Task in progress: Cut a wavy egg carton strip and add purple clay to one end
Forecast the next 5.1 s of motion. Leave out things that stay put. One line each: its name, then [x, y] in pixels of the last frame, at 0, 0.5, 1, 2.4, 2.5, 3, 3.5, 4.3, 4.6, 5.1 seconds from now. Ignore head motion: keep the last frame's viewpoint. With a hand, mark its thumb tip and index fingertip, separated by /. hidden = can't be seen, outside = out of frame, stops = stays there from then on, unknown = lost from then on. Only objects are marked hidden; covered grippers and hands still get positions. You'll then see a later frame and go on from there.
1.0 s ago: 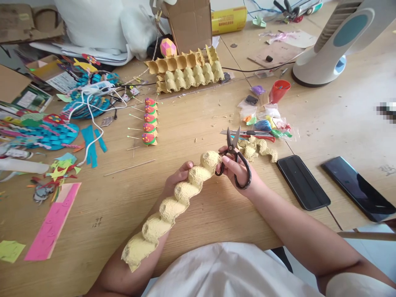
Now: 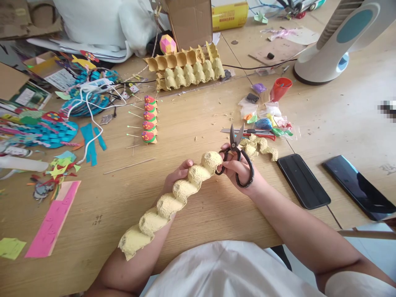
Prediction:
wavy yellow egg carton strip: [174, 200] [172, 199] [172, 199] [173, 196] [173, 196] [172, 195] [175, 197] [173, 196] [168, 192] [168, 189]
black-handled scissors: [235, 154] [236, 153] [237, 153] [214, 162] [214, 161] [218, 156] [214, 163] [220, 157] [223, 155] [230, 153]
left hand: [189, 166]/[186, 166] [188, 164]/[185, 165] [186, 163]/[185, 164] [181, 157]/[178, 156] [180, 158]/[178, 155] [180, 156]/[180, 155] [183, 159]/[182, 157] [181, 159]/[182, 157] [183, 158]/[183, 157] [189, 165]/[191, 159]
right hand: [223, 163]/[223, 148] [223, 162]/[224, 148] [222, 158]/[226, 149] [210, 171]/[211, 156] [211, 170]/[211, 156] [215, 167]/[213, 156] [214, 171]/[213, 159] [212, 164]/[215, 157] [211, 164]/[217, 154] [214, 166]/[223, 150]

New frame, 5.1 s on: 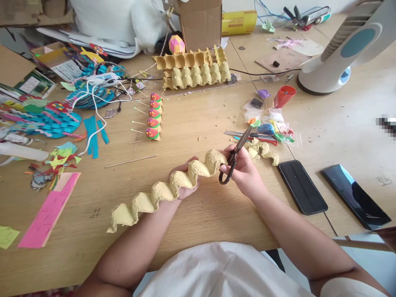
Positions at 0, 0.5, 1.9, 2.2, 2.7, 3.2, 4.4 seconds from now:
wavy yellow egg carton strip: [170, 186] [174, 172] [168, 164] [173, 154] [150, 154] [150, 154] [150, 150]
black-handled scissors: [235, 154] [235, 156] [231, 156] [227, 161] [217, 164] stops
left hand: [192, 163]/[194, 158] [210, 170]/[208, 157] [201, 162]/[199, 156] [195, 160]/[198, 151] [188, 156]/[182, 148] [185, 156]/[182, 151] [180, 156]/[179, 153]
right hand: [219, 166]/[227, 151] [226, 155]/[232, 152] [216, 167]/[225, 153] [212, 171]/[220, 156] [214, 171]/[214, 160] [213, 173]/[212, 160] [221, 169]/[215, 164]

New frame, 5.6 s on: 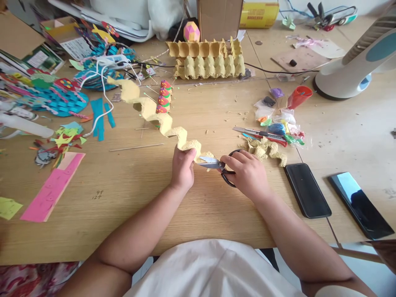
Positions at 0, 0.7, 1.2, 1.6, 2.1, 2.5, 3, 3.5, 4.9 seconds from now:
wavy yellow egg carton strip: [170, 128] [174, 126] [170, 126] [175, 126] [178, 125] [171, 127] [174, 142] [184, 128] [204, 130]
black-handled scissors: [223, 166] [222, 167] [222, 167] [223, 167] [223, 168] [235, 158] [244, 155] [240, 155] [222, 164]
left hand: [194, 148]/[191, 144] [179, 142]/[191, 143] [179, 147]/[191, 145] [182, 146]/[193, 144] [184, 146]/[194, 144] [181, 144]/[191, 147] [194, 153]/[197, 141] [197, 155]/[200, 143] [199, 152]/[205, 140]
right hand: [221, 166]/[222, 162] [220, 167]/[223, 164] [217, 169]/[219, 161] [220, 167]/[221, 163] [218, 170]/[223, 165] [223, 159]/[230, 157] [233, 155]/[233, 149] [226, 163]/[226, 153] [219, 169]/[218, 157]

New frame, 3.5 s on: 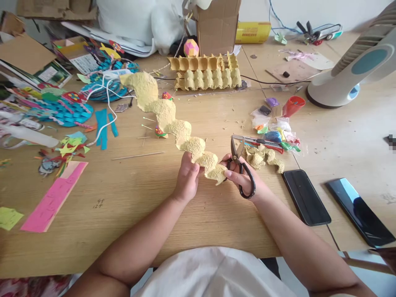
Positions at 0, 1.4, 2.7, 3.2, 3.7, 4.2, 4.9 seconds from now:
wavy yellow egg carton strip: [184, 138] [203, 140] [183, 133] [179, 134] [178, 135] [179, 136] [190, 137]
black-handled scissors: [238, 163] [221, 171] [216, 175] [216, 175] [217, 175] [230, 166] [239, 161]
left hand: [197, 163]/[200, 151] [199, 160]/[204, 149] [197, 162]/[189, 144] [199, 164]/[191, 145] [199, 164]/[191, 145] [197, 161]/[191, 146] [197, 161]/[197, 148]
right hand: [224, 171]/[225, 161] [218, 176]/[217, 165] [215, 183]/[214, 171] [215, 185]/[217, 172] [216, 183]/[216, 173] [223, 167]/[228, 163] [226, 163]/[228, 155]

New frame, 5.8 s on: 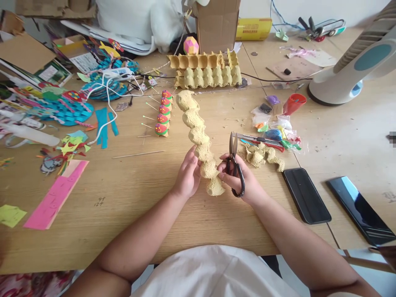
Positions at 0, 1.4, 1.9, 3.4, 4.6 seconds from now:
wavy yellow egg carton strip: [200, 144] [211, 155] [213, 157] [210, 174] [209, 181]
black-handled scissors: [233, 163] [235, 160] [233, 164] [228, 168] [221, 166]
left hand: [196, 155]/[203, 148] [209, 169]/[210, 153] [211, 171]/[212, 153] [198, 157]/[204, 142] [199, 153]/[209, 149]
right hand: [217, 175]/[222, 160] [222, 166]/[228, 154] [221, 166]/[228, 153] [216, 175]/[219, 161] [217, 170]/[216, 164]

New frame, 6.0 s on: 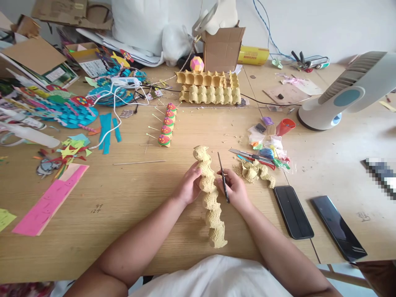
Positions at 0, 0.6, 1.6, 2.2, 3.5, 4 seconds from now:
wavy yellow egg carton strip: [209, 194] [205, 196] [191, 198] [190, 197] [191, 189] [184, 166]
black-handled scissors: [223, 177] [227, 175] [221, 156] [230, 157] [238, 155] [241, 172]
right hand: [217, 179]/[217, 175] [218, 177]/[221, 169] [221, 161]/[220, 153] [217, 159]/[224, 152] [230, 153]/[230, 151] [227, 177]/[231, 164]

